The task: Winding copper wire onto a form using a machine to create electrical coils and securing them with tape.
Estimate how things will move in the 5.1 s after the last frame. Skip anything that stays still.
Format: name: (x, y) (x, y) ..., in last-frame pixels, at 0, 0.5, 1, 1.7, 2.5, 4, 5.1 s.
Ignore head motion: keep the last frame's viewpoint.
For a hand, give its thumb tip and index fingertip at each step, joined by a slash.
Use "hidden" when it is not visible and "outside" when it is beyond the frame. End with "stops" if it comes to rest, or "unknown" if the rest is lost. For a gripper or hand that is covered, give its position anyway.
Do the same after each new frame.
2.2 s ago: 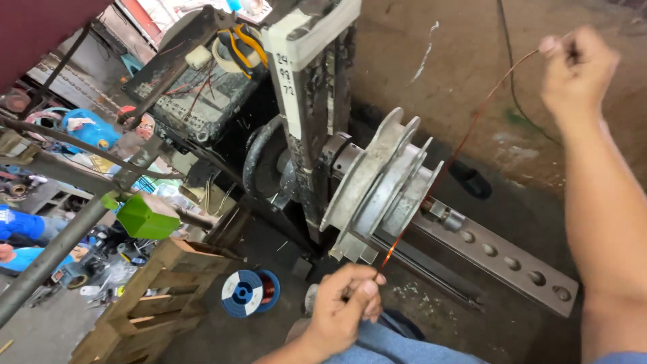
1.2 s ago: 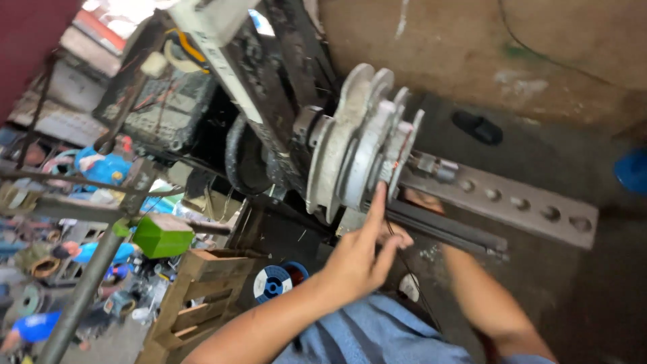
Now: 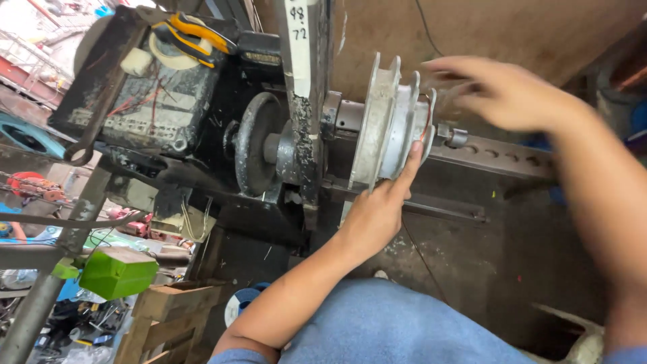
left hand: (394, 200)/(417, 149) (401, 194)/(413, 144) (406, 189)/(412, 149) (405, 186)/(418, 152) (408, 186)/(419, 151) (290, 246)/(297, 238) (173, 235)/(191, 237)
right hand: (462, 98)/(429, 65) (500, 116)/(493, 122) (522, 178)/(511, 175) (502, 206)/(495, 200) (474, 166)/(471, 166) (320, 75)/(340, 57) (448, 9)/(454, 18)

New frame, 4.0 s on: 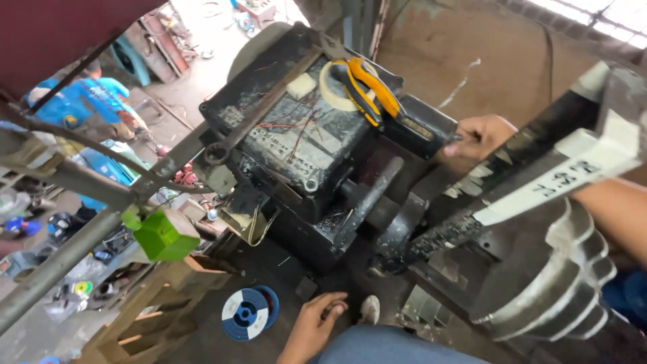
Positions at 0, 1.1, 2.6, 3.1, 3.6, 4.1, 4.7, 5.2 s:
copper wire: hidden hidden (444, 339) outside outside outside (437, 362) (478, 360)
left hand: (341, 304)/(348, 296) (228, 227)/(238, 232) outside outside outside outside outside outside
right hand: (445, 152)/(473, 145) (635, 166)/(637, 176) outside outside outside outside outside outside

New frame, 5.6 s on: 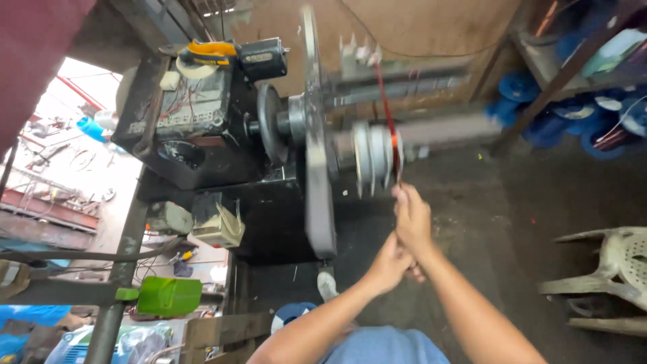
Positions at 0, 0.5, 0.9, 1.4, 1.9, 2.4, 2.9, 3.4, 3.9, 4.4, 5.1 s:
copper wire: (396, 162) (395, 155) (394, 153) (391, 162) (396, 151) (406, 126) (400, 154) (404, 174) (404, 131) (399, 179) (408, 161)
left hand: (415, 252)/(414, 233) (417, 275)/(416, 256) (409, 264)/(408, 252) (416, 264)/(411, 256) (421, 259)/(420, 246) (433, 258)/(428, 254) (412, 260)/(415, 256) (410, 266)/(409, 265) (422, 257)/(423, 249) (419, 269)/(416, 260) (421, 265)/(423, 261)
right hand: (401, 192)/(393, 190) (400, 209)/(394, 205) (399, 211)/(392, 206) (398, 208)/(389, 203) (405, 196)/(396, 192) (417, 195)/(407, 192) (402, 206)/(396, 201) (402, 218)/(395, 211) (410, 198)/(401, 189) (402, 218)/(393, 211) (413, 213)/(409, 198)

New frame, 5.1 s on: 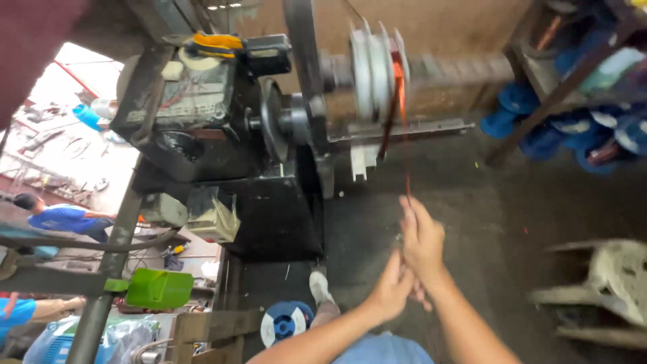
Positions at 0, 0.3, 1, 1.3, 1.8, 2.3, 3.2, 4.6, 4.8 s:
copper wire: (406, 162) (392, 164) (388, 152) (390, 146) (406, 147) (404, 161) (399, 173) (407, 146) (399, 150)
left hand: (415, 266)/(417, 262) (399, 274)/(401, 265) (408, 268)/(407, 251) (414, 258)/(409, 228) (428, 264)/(426, 237) (411, 278)/(407, 267) (413, 283)/(408, 274) (423, 269)/(420, 263) (408, 269)/(406, 265)
right hand: (409, 214)/(406, 199) (393, 229)/(390, 212) (394, 207)/(391, 192) (398, 192)/(392, 177) (412, 194)/(403, 192) (405, 216)/(399, 208) (401, 228)/(393, 217) (415, 214)/(408, 197) (398, 222)/(392, 208)

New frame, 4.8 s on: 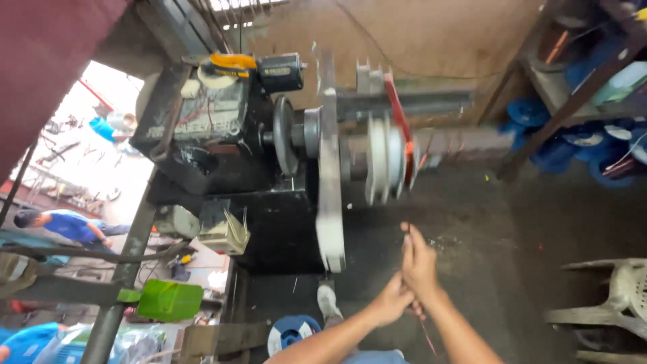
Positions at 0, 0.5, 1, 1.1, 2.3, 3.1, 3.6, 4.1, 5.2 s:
copper wire: (409, 167) (403, 165) (420, 168) (412, 166) (403, 161) (426, 210) (396, 217) (393, 227) (404, 196)
white tube sleeve: hidden hidden hidden hidden hidden hidden hidden outside (405, 247)
left hand: (419, 288)/(417, 283) (430, 298)/(428, 261) (439, 301)/(436, 284) (435, 297)/(431, 278) (422, 282)/(425, 270) (427, 255)/(432, 251) (399, 270)/(404, 273) (399, 258)/(404, 264) (420, 326)/(425, 339)
right hand: (409, 239)/(403, 225) (415, 231)/(410, 215) (427, 231)/(418, 220) (420, 227)/(413, 211) (414, 220)/(406, 209) (423, 131)/(409, 123) (442, 329)/(438, 326) outside (403, 254)/(397, 252)

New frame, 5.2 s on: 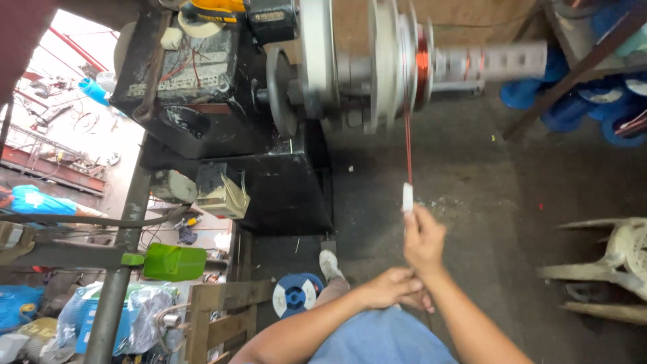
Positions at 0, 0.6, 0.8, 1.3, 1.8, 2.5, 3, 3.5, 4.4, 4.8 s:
copper wire: (408, 152) (404, 130) (399, 120) (402, 113) (405, 107) (397, 121) (404, 117) (397, 119) (398, 122) (399, 129)
white tube sleeve: (408, 204) (400, 200) (391, 212) (398, 213) (400, 209) (390, 208) (400, 213) (387, 212) (390, 204) (393, 208)
left hand: (421, 280)/(425, 292) (416, 280)/(421, 290) (410, 282)/(416, 287) (414, 285)/(418, 290) (413, 276)/(416, 282) (412, 278)/(411, 278) (414, 277)/(414, 273) (417, 276)/(418, 278) (412, 274)/(413, 272) (416, 270)/(412, 269)
right hand: (407, 211)/(400, 210) (401, 211)/(395, 205) (394, 220)/(389, 215) (397, 220)/(392, 215) (396, 217)/(392, 213) (395, 223)/(389, 219) (395, 217)/(392, 221) (393, 216)/(389, 216) (394, 216)/(390, 209) (394, 216)/(391, 209)

